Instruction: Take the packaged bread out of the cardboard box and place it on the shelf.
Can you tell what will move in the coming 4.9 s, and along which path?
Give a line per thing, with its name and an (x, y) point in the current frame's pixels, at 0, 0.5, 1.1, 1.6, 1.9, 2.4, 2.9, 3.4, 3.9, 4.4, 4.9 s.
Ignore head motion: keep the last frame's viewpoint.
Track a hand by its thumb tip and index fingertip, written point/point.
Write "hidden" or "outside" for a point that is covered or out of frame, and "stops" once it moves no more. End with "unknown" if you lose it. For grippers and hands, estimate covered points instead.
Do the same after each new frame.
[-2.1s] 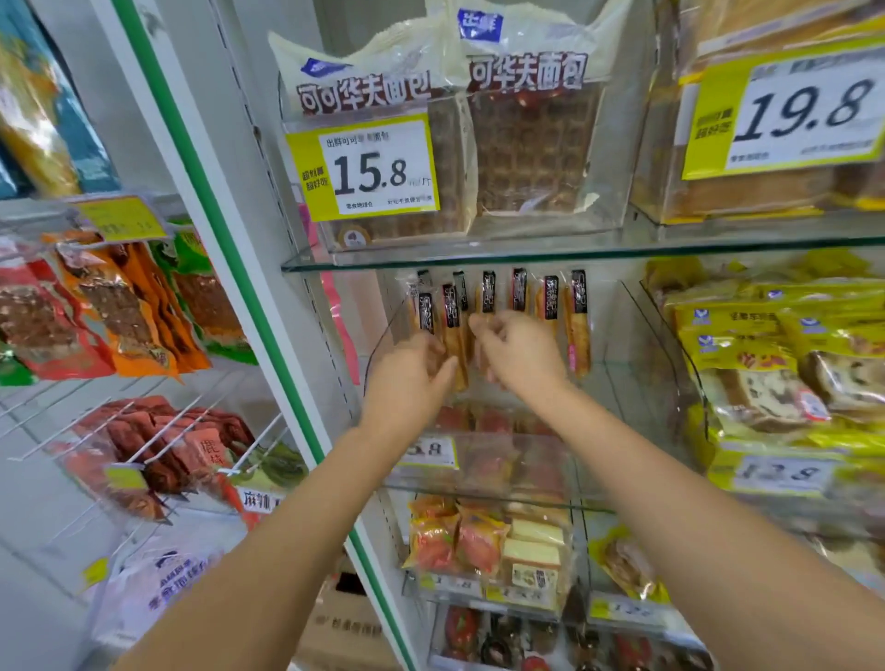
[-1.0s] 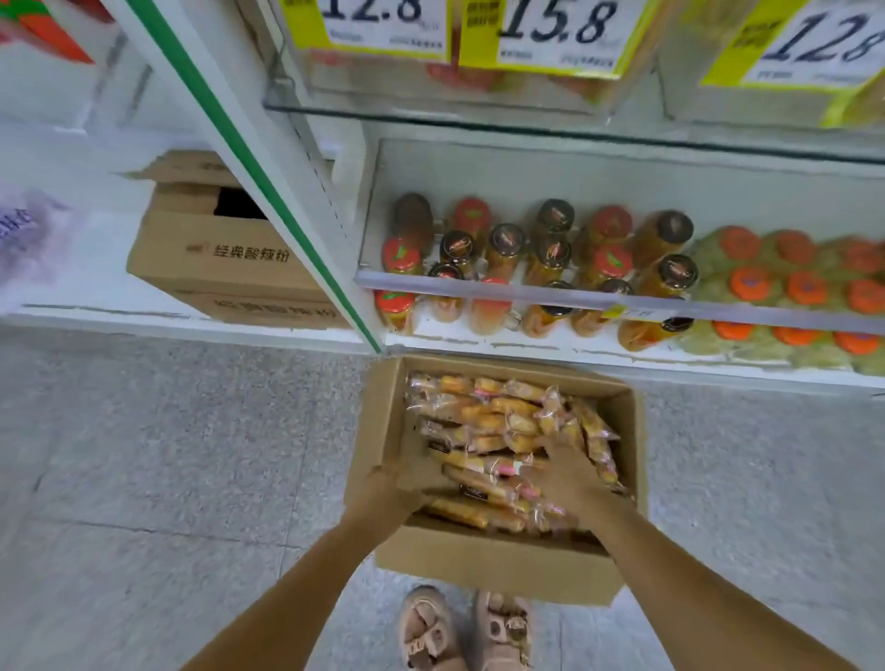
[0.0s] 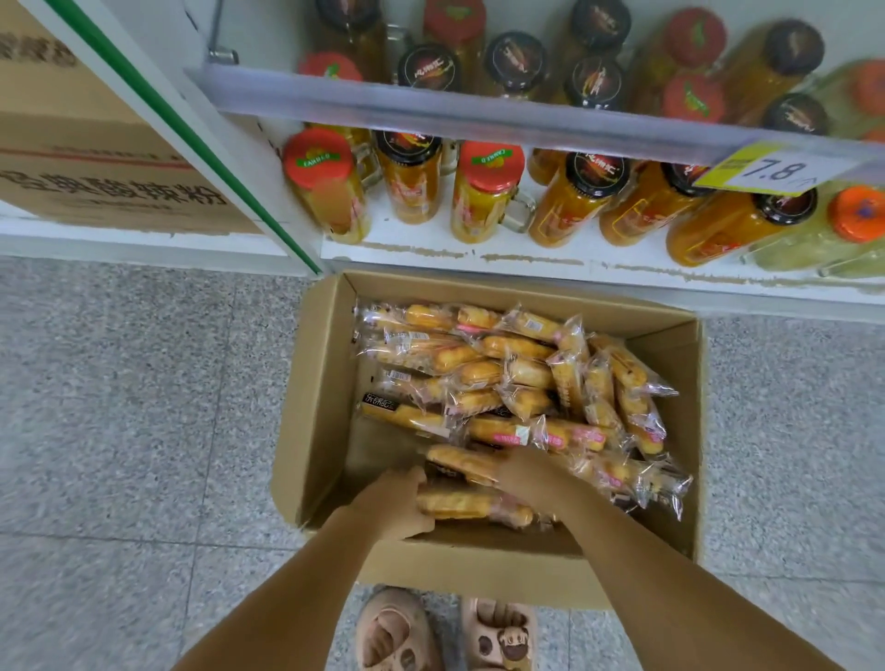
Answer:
wrapped bread stick: (463, 504) (428, 490) hidden hidden hidden hidden hidden hidden hidden hidden hidden
wrapped bread stick: (467, 463) (549, 418) hidden hidden hidden hidden hidden hidden hidden hidden hidden
left hand: (429, 522)/(427, 487) (415, 519)/(398, 489) unknown
right hand: (505, 482)/(505, 492) (552, 489)/(549, 468) unknown

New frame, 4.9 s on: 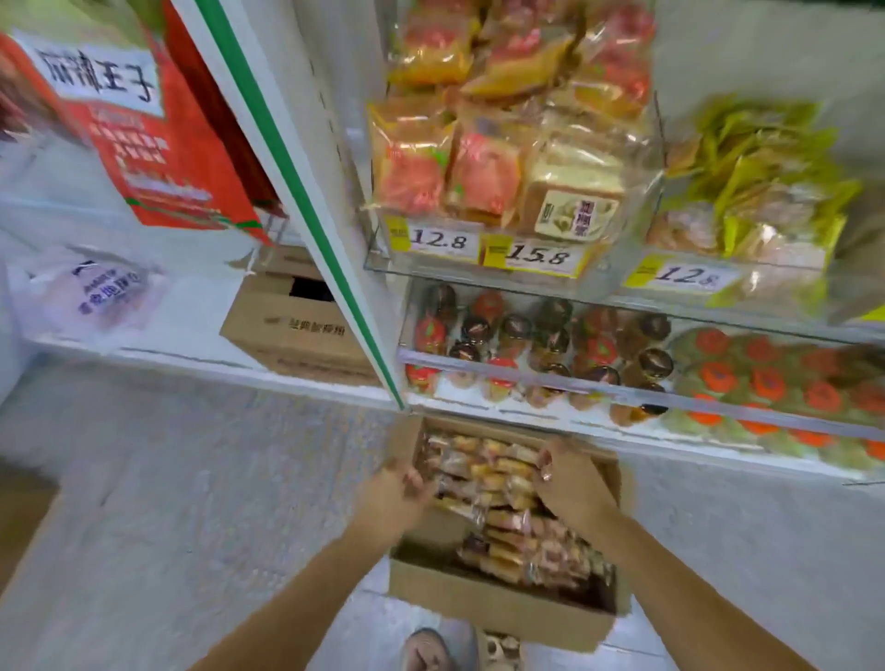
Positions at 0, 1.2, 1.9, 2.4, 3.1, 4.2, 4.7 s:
wrapped bread stick: hidden (449, 504) (434, 506) (426, 456) hidden outside outside
wrapped bread stick: hidden (479, 564) (509, 528) (546, 449) hidden outside outside
left hand: (430, 487)/(417, 494) (459, 500)/(457, 506) (451, 498)/(448, 512) (459, 452)/(454, 444) unknown
right hand: (534, 479)/(536, 474) (486, 572)/(491, 561) (500, 542)/(500, 536) (525, 449)/(525, 433) unknown

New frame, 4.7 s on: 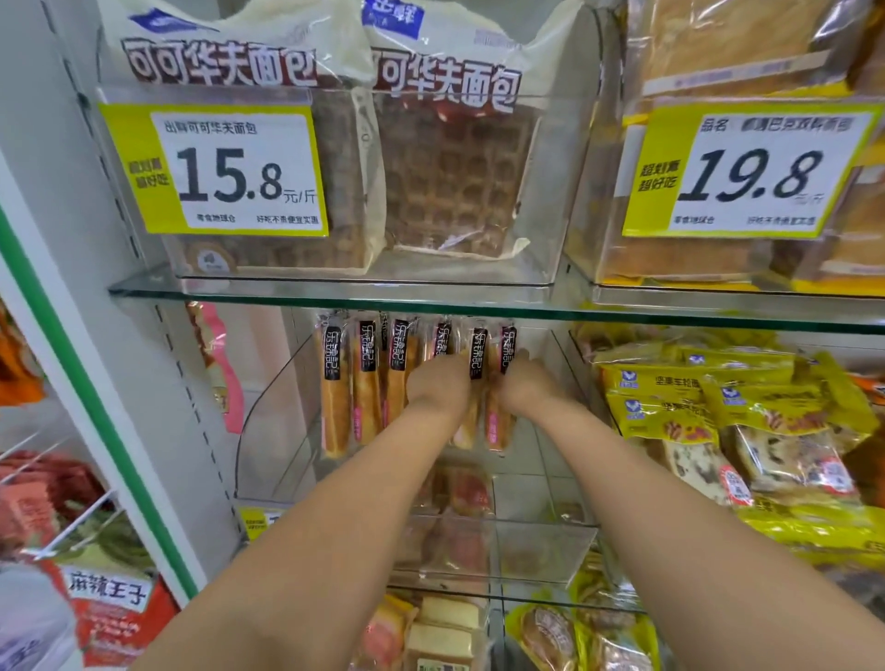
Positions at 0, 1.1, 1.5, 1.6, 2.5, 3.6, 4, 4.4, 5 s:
wrapped bread stick: hidden hidden hidden hidden outside outside outside (291, 624) (434, 437)
wrapped bread stick: hidden hidden hidden hidden outside outside outside outside (540, 370)
left hand: (458, 383)/(455, 386) outside outside outside outside outside outside outside/(349, 594) (461, 442)/(405, 388)
right hand: (496, 376)/(513, 363) outside outside outside outside outside outside outside (519, 360)/(554, 345)

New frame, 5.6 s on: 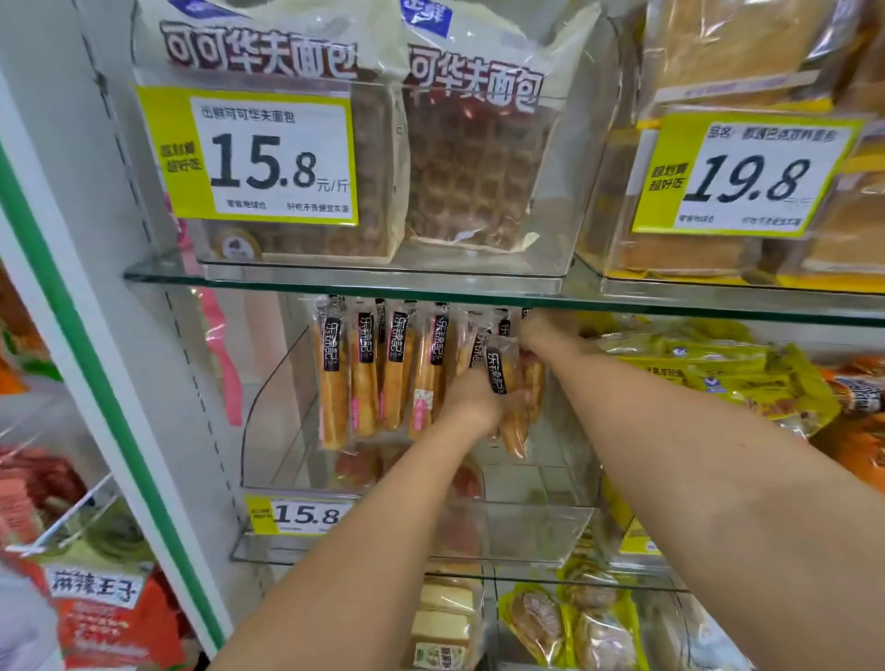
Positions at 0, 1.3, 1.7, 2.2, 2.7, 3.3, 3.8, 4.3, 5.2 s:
wrapped bread stick: (505, 394) (519, 389) stops
wrapped bread stick: (531, 362) (537, 328) hidden hidden hidden hidden hidden hidden hidden
left hand: (531, 389)/(494, 370) (534, 390)/(503, 402) (497, 388)/(482, 382) outside outside outside outside outside outside
right hand: (521, 320)/(518, 332) (547, 342)/(546, 341) (518, 325)/(524, 324) outside outside outside outside outside outside

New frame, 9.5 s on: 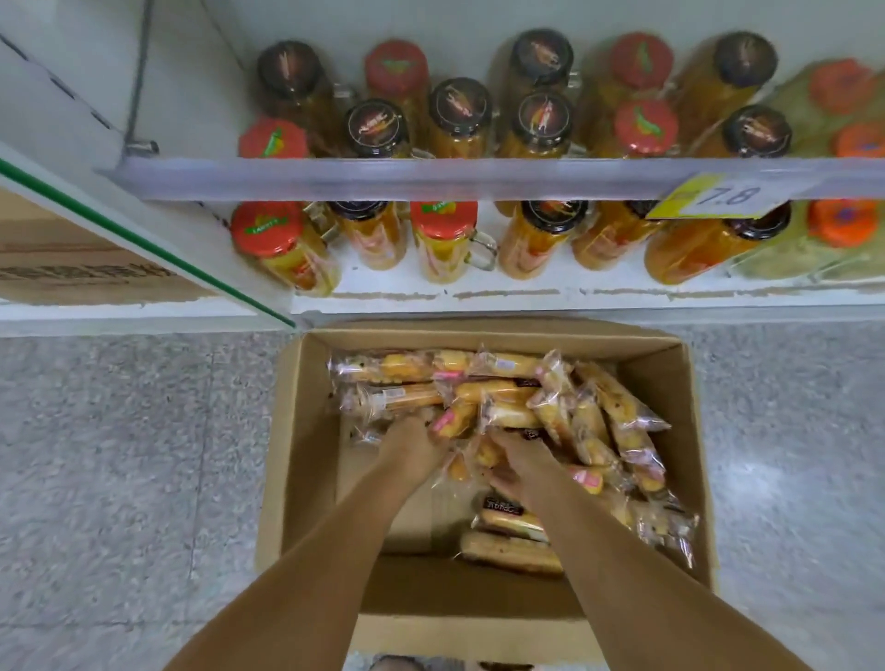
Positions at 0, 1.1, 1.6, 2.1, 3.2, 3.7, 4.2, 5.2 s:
wrapped bread stick: (454, 419) (424, 448) hidden hidden hidden hidden hidden hidden
wrapped bread stick: (532, 473) (770, 475) hidden hidden hidden hidden hidden hidden
left hand: (449, 434)/(440, 421) outside/(331, 522) unknown
right hand: (481, 434)/(482, 443) (720, 628)/(683, 485) unknown

